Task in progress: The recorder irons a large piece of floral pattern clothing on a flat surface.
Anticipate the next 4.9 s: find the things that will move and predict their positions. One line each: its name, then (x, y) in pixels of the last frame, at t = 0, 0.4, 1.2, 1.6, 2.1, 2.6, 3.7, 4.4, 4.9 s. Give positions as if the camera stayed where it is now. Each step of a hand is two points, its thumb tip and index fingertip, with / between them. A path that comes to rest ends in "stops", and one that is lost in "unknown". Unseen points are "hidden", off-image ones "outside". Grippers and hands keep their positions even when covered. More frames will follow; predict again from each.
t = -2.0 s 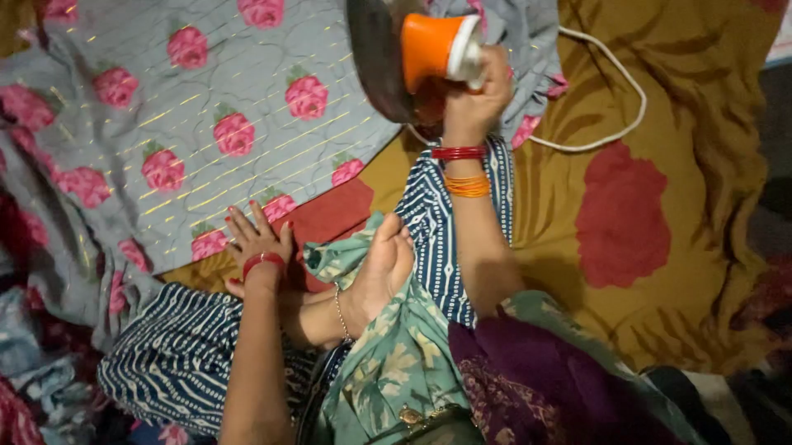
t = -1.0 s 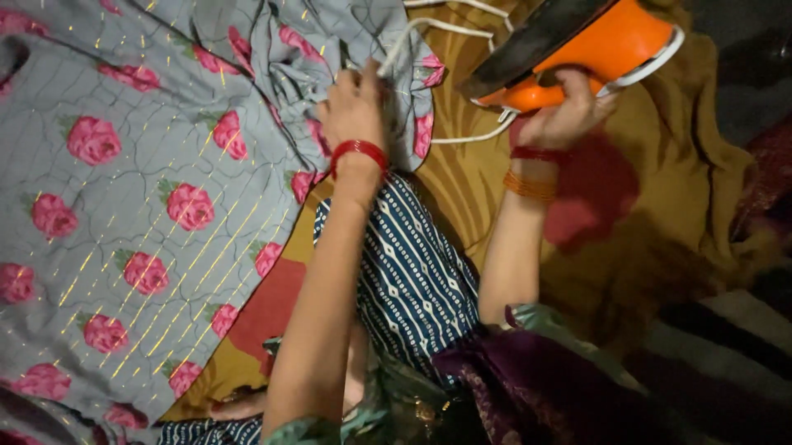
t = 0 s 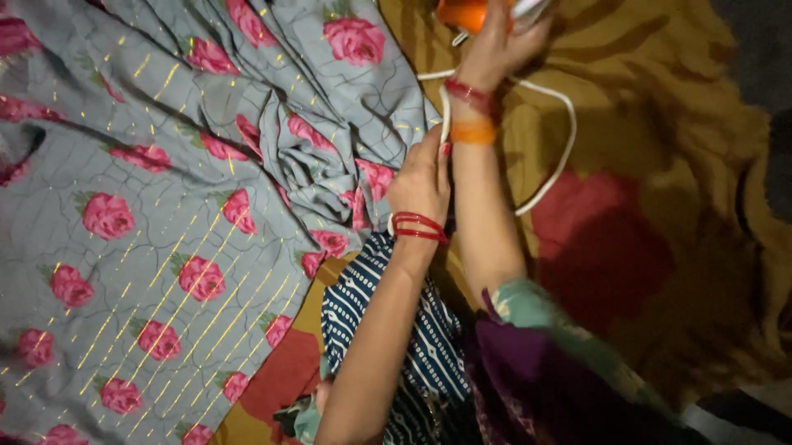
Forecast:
orange electric iron with white cord: (497, 21) (473, 4) (447, 25) stops
grey cloth with pink roses: (179, 210) (179, 210) (179, 210) (148, 341) (167, 340) (189, 293) (195, 237) (197, 214) (180, 233)
left hand: (441, 145)/(439, 125) (419, 162)/(415, 128) (198, 379)/(183, 369) (221, 384)/(192, 373) (222, 376)/(206, 371) (276, 301)/(274, 295) unknown

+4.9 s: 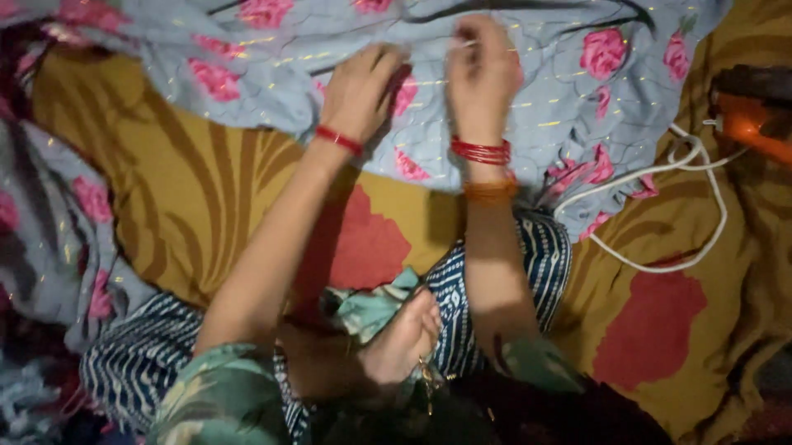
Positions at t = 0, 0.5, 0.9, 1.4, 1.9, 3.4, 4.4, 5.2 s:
grey cloth with pink roses: (415, 74) (390, 91) (297, 124) (260, 152) (253, 162) (249, 170) (235, 184) (233, 174)
left hand: (394, 79)/(399, 53) (306, 166)/(307, 162) (227, 228)/(230, 223) (246, 257)/(238, 253) (218, 247)/(198, 239) (231, 256)/(207, 249) (241, 271)/(216, 261) (242, 260)/(227, 254)
right hand: (452, 49)/(457, 30) (341, 183)/(343, 177) (384, 201)/(383, 197) (272, 254)/(261, 234) (316, 228)/(317, 219) (297, 229)/(292, 206) (278, 243)/(285, 238) (305, 218)/(313, 215)

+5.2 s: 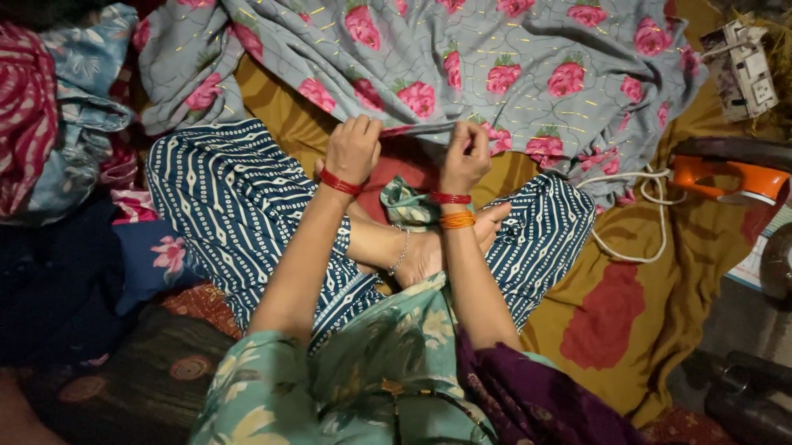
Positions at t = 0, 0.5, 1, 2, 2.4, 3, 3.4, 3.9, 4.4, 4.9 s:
grey cloth with pink roses: (439, 68) (445, 69) (447, 67) (447, 67) (448, 66) (453, 68) (452, 67) (468, 69) (467, 68) (480, 67)
left hand: (376, 141)/(377, 127) (381, 144)/(384, 134) (370, 133)/(376, 123) (374, 134)/(375, 117) (366, 130)/(368, 109) (376, 140)/(377, 119) (377, 139)/(375, 123) (368, 126)/(367, 113) (381, 145)/(385, 127) (385, 140)/(381, 127)
right hand: (464, 123)/(463, 127) (391, 153)/(397, 121) (480, 126)/(494, 116) (442, 122)/(445, 117) (472, 121)/(476, 115) (382, 154)/(390, 124) (408, 138)/(409, 126) (481, 128)/(487, 116) (386, 153)/(393, 119) (432, 127)/(430, 114)

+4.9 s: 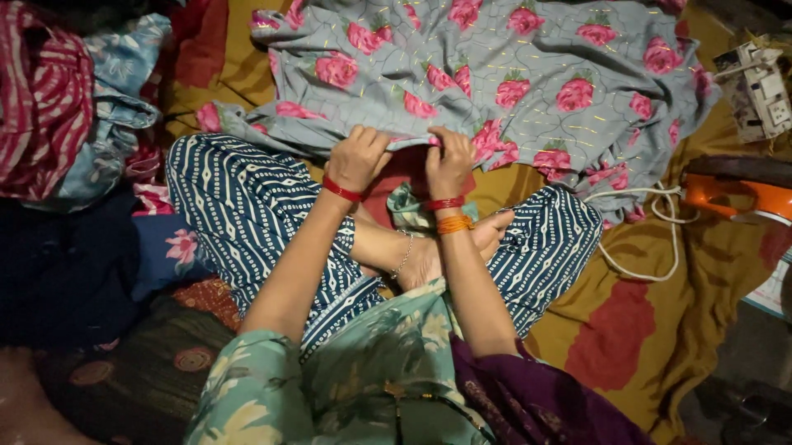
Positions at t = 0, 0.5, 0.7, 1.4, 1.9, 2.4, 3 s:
grey cloth with pink roses: (476, 87) (472, 85) (467, 88) (513, 108) (523, 108) (523, 116) (509, 114)
left hand: (389, 156)/(384, 144) (390, 143)/(387, 130) (399, 134)/(393, 120) (489, 56)/(484, 35) (508, 7)/(494, 5) (479, 118)/(482, 68) (460, 119)/(465, 76)
right hand: (434, 143)/(431, 131) (425, 144)/(431, 118) (411, 147)/(411, 126) (541, 59)/(545, 35) (538, 48)/(533, 43) (539, 70)/(519, 71) (517, 99)/(510, 84)

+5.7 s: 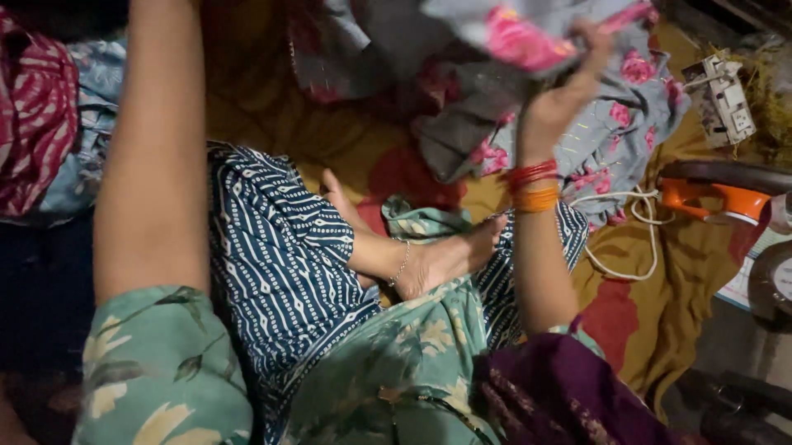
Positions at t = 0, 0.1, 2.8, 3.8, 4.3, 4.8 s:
grey cloth with pink roses: (495, 80) (495, 80) outside (349, 4) outside (349, 21)
right hand: (548, 76)/(572, 21) (461, 110)/(465, 71) outside outside unknown

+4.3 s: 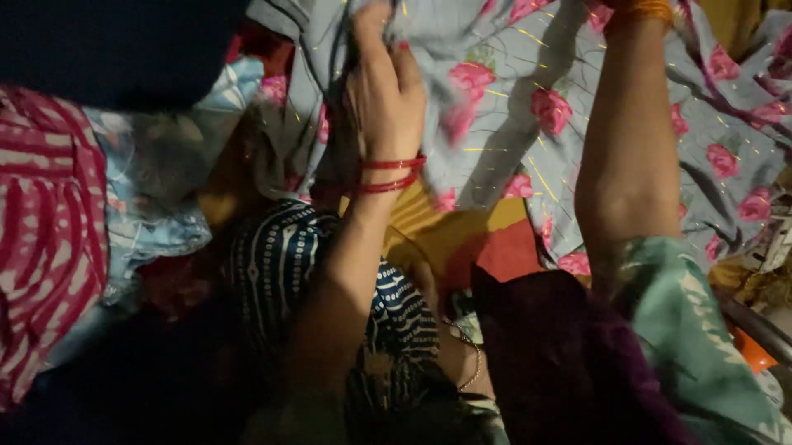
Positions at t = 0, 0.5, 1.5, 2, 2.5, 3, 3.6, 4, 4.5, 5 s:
grey cloth with pink roses: (507, 117) (517, 133) (587, 175) (582, 179) (593, 141) (618, 132) (559, 201) (545, 209) (535, 211) (534, 196)
left hand: (405, 55)/(392, 17) (478, 141)/(505, 114) (488, 210)/(490, 186) (498, 198)/(540, 158) (469, 46)/(461, 48) unknown

